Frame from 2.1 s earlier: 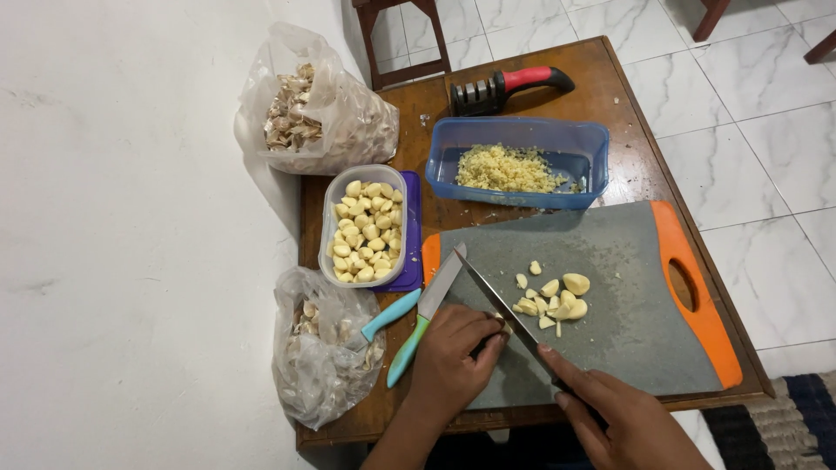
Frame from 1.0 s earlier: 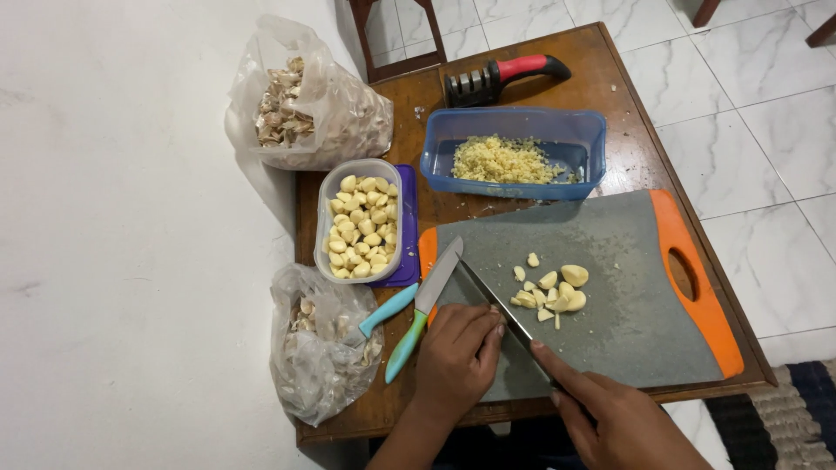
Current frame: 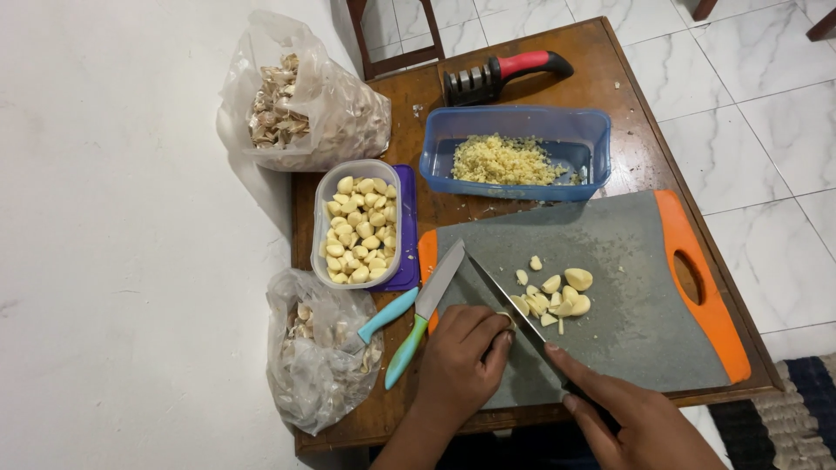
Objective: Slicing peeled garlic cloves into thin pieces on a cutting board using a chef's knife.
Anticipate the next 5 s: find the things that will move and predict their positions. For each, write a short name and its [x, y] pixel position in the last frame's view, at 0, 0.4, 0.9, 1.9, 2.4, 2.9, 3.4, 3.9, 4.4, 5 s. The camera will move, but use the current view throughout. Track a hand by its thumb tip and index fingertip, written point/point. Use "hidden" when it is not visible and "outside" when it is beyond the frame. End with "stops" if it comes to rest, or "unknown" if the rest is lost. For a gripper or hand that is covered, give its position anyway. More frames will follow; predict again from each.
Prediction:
black-handled chef's knife: [537, 341] [522, 329] [540, 342] [539, 347] [523, 337] [540, 347] [517, 331] [533, 350] [527, 343] [516, 339]
right hand: [572, 408]/[549, 344] [555, 394]/[533, 331] [575, 405]/[552, 343] [572, 412]/[549, 351] [553, 403]/[531, 342] [570, 410]/[549, 349] [543, 397]/[524, 332] [565, 416]/[542, 355] [558, 412]/[537, 348] [546, 404]/[525, 338]

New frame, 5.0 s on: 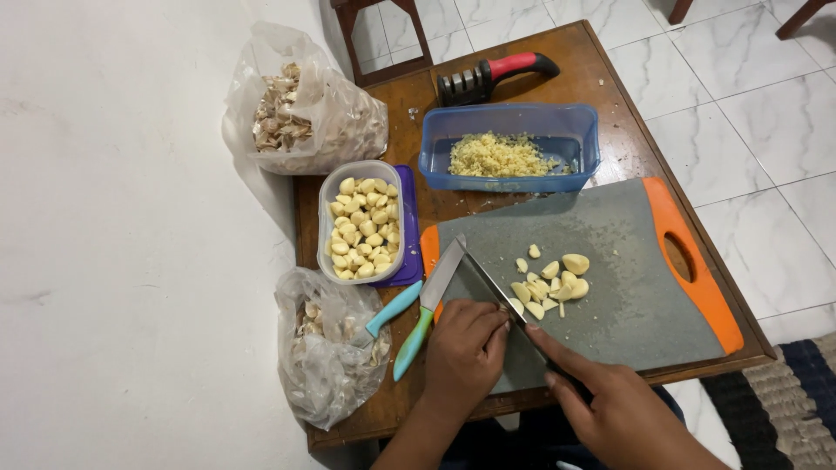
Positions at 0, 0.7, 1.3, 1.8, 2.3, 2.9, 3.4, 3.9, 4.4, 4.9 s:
black-handled chef's knife: [521, 324] [531, 329] [548, 340] [534, 330] [531, 331] [525, 324] [546, 317] [572, 296] [603, 292] [555, 325]
peeled garlic clove: hidden hidden hidden hidden hidden hidden hidden hidden [550, 271] [504, 318]
left hand: [505, 319]/[508, 317] [503, 322]/[506, 319] [513, 322]/[517, 313] [513, 324]/[516, 316] [506, 324]/[512, 323] [507, 324]/[511, 324] [517, 313]/[518, 311] [500, 282]/[506, 273] [557, 275]/[555, 269] [503, 326]/[502, 317]
right hand: [553, 384]/[530, 323] [563, 392]/[539, 331] [581, 397]/[557, 342] [566, 396]/[542, 330] [564, 401]/[542, 331] [555, 388]/[532, 325] [579, 373]/[552, 315] [605, 345]/[588, 289] [646, 357]/[634, 316] [590, 370]/[572, 297]

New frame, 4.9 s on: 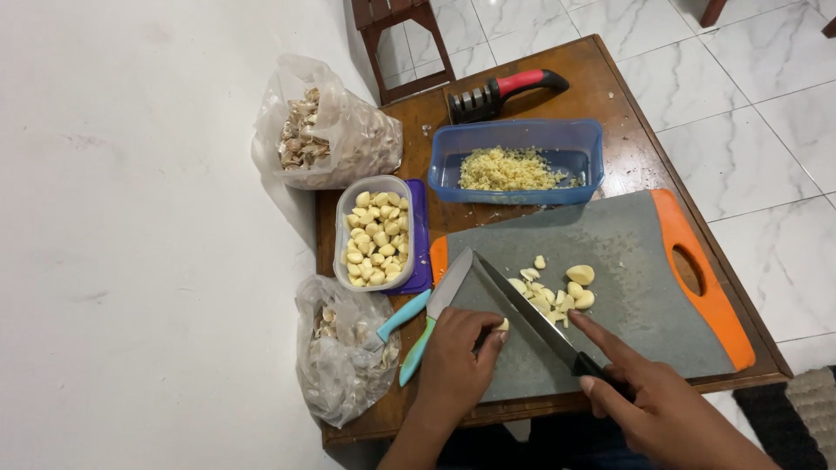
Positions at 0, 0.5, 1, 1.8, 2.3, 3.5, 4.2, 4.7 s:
black-handled chef's knife: [551, 333] [550, 326] [545, 333] [534, 324] [559, 335] [534, 319] stops
peeled garlic clove: [503, 325] [506, 318] [513, 315] [514, 313] [525, 313] [521, 315] stops
left hand: [501, 333]/[502, 325] [507, 331]/[500, 313] [512, 322]/[515, 314] [512, 324]/[517, 318] [521, 318]/[524, 312] stops
right hand: [583, 378]/[569, 307] [578, 375]/[564, 311] [571, 391]/[555, 334] [560, 379]/[541, 326] [591, 388]/[568, 333] [559, 371]/[540, 318] [567, 381]/[547, 324] [561, 371]/[542, 319]

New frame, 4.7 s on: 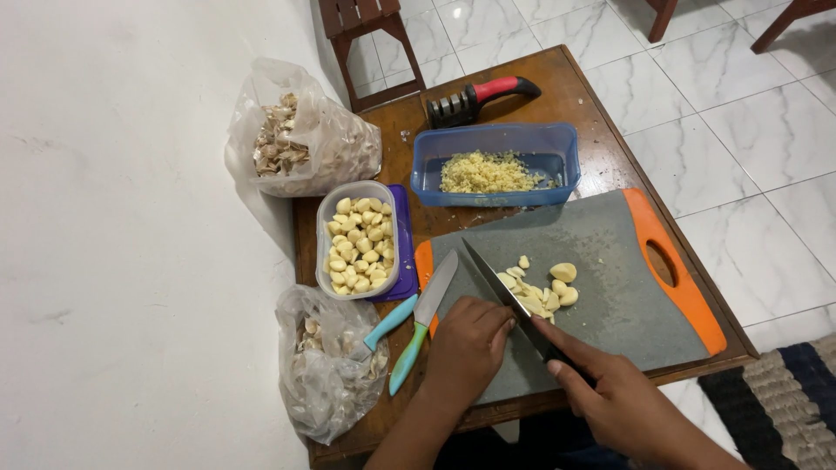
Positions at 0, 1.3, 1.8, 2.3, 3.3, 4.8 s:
black-handled chef's knife: [526, 319] [526, 319] [524, 317] [521, 320] [550, 318] [653, 358]
left hand: [510, 321]/[512, 315] [502, 322]/[503, 325] [500, 323]/[504, 325] [497, 327]/[497, 330] [478, 308]/[486, 293] [502, 257]/[510, 246]
right hand: [555, 366]/[531, 316] [557, 370]/[530, 318] [555, 367]/[529, 317] [552, 370]/[525, 315] [596, 379]/[586, 298] [722, 433]/[701, 375]

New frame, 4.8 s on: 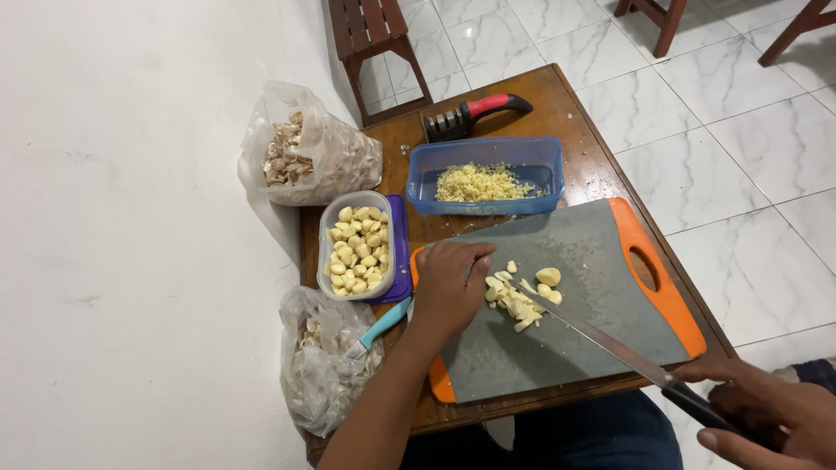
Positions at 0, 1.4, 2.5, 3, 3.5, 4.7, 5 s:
black-handled chef's knife: [634, 359] [571, 368] [533, 339] [515, 324] [517, 330] [511, 326] [524, 335]
large peeled garlic clove: [549, 275] [444, 314] [493, 310] stops
left hand: [485, 259]/[495, 249] [444, 326]/[441, 310] [489, 323]/[495, 311] [487, 321]/[494, 310] [488, 320]/[490, 311] stops
right hand: [698, 431]/[679, 375] [625, 390]/[587, 362] [565, 399]/[540, 344] [539, 382]/[524, 326] [546, 386]/[524, 332] [540, 378]/[517, 328] [555, 393]/[531, 339]

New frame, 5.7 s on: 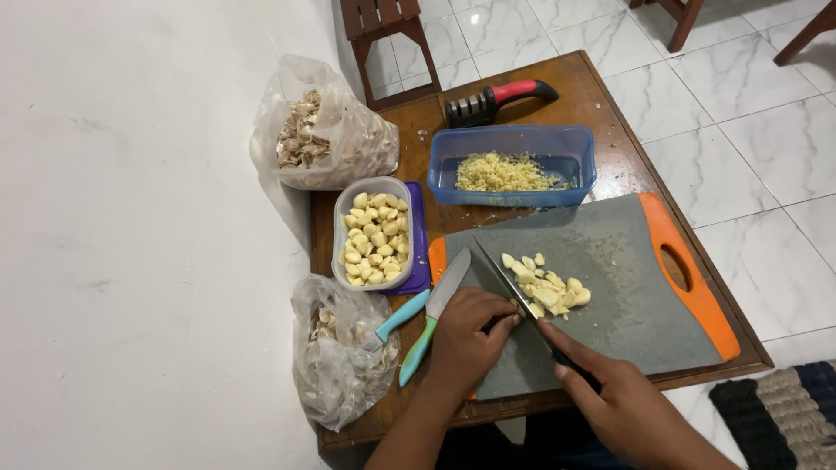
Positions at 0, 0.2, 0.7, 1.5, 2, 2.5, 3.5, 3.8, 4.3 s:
black-handled chef's knife: [534, 319] [557, 337] [533, 319] [551, 340] [528, 312] [558, 337] [538, 323] [545, 329] [538, 323]
right hand: [561, 370]/[537, 319] [586, 395]/[563, 341] [558, 371]/[537, 322] [583, 395]/[557, 344] [553, 364]/[527, 311] [591, 391]/[565, 341] [564, 372]/[545, 324] [573, 384]/[553, 332] [566, 371]/[545, 323]

